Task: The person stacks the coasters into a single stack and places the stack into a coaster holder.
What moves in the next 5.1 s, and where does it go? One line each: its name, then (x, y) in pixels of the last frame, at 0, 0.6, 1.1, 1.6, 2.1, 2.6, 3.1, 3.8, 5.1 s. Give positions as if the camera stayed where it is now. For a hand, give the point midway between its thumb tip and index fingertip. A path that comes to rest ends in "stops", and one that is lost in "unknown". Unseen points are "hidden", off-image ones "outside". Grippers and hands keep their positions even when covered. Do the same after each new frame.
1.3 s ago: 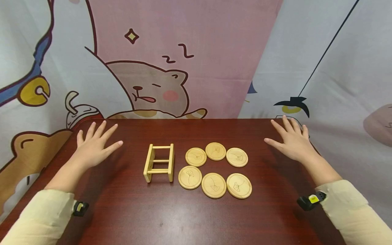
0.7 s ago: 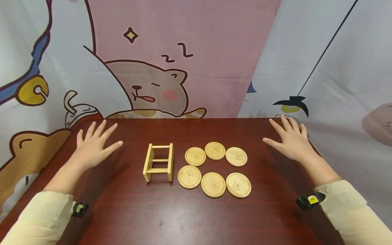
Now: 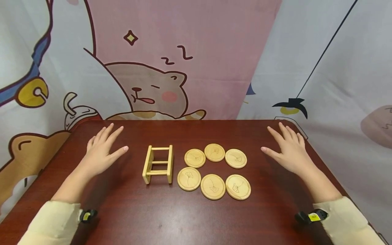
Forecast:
round wooden coaster: (238, 187) (238, 187) (238, 187) (238, 187) (238, 187) (238, 187) (238, 186) (239, 184) (223, 183)
left hand: (129, 137) (137, 143) (144, 150) (150, 155) (152, 158) stops
right hand: (270, 138) (260, 151) (251, 161) (247, 171) (243, 180) (240, 187) (238, 189) (239, 187) (223, 186)

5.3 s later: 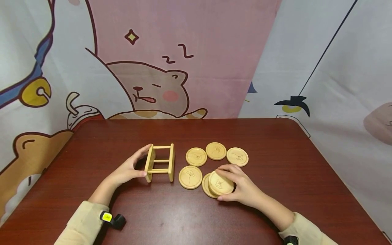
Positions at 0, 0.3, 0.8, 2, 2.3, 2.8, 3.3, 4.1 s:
right hand: (221, 185) (218, 186) (216, 186) (217, 184) (221, 178) (231, 168) (238, 161) (241, 158)

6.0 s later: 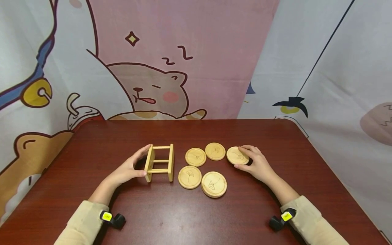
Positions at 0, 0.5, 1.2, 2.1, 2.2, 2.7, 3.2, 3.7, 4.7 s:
round wooden coaster: (238, 156) (235, 157) (230, 162) (221, 171) (221, 172) (218, 177) (216, 181) stops
right hand: (241, 157) (238, 159) (233, 164) (225, 174) (224, 175) (221, 180) (220, 183) stops

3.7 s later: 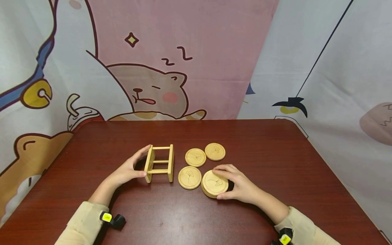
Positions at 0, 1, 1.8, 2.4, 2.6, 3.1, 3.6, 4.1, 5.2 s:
right hand: (219, 186) (219, 184) (226, 167) (227, 160) (227, 158) (224, 155) (221, 153) (218, 152) (217, 152)

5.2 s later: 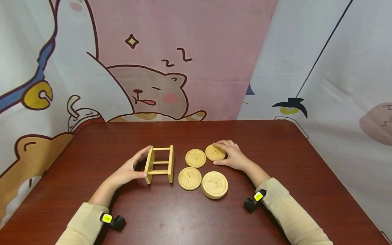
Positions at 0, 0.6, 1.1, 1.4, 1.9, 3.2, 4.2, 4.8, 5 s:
round wooden coaster: (216, 152) (217, 152) (217, 151) (218, 152) (219, 156) (217, 178) (216, 183) stops
right hand: (217, 153) (219, 153) (220, 152) (220, 153) (221, 158) (220, 181) (218, 186) stops

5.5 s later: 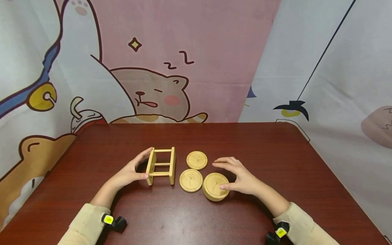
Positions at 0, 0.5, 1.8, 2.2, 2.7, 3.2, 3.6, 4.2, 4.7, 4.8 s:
round wooden coaster: (197, 161) (197, 161) (197, 161) (197, 160) (197, 160) (198, 160) (199, 159) (203, 155) (207, 154) (208, 154)
right hand: (220, 177) (222, 163) (205, 159) (202, 160) (202, 161) (203, 162) (204, 160) (208, 156) unknown

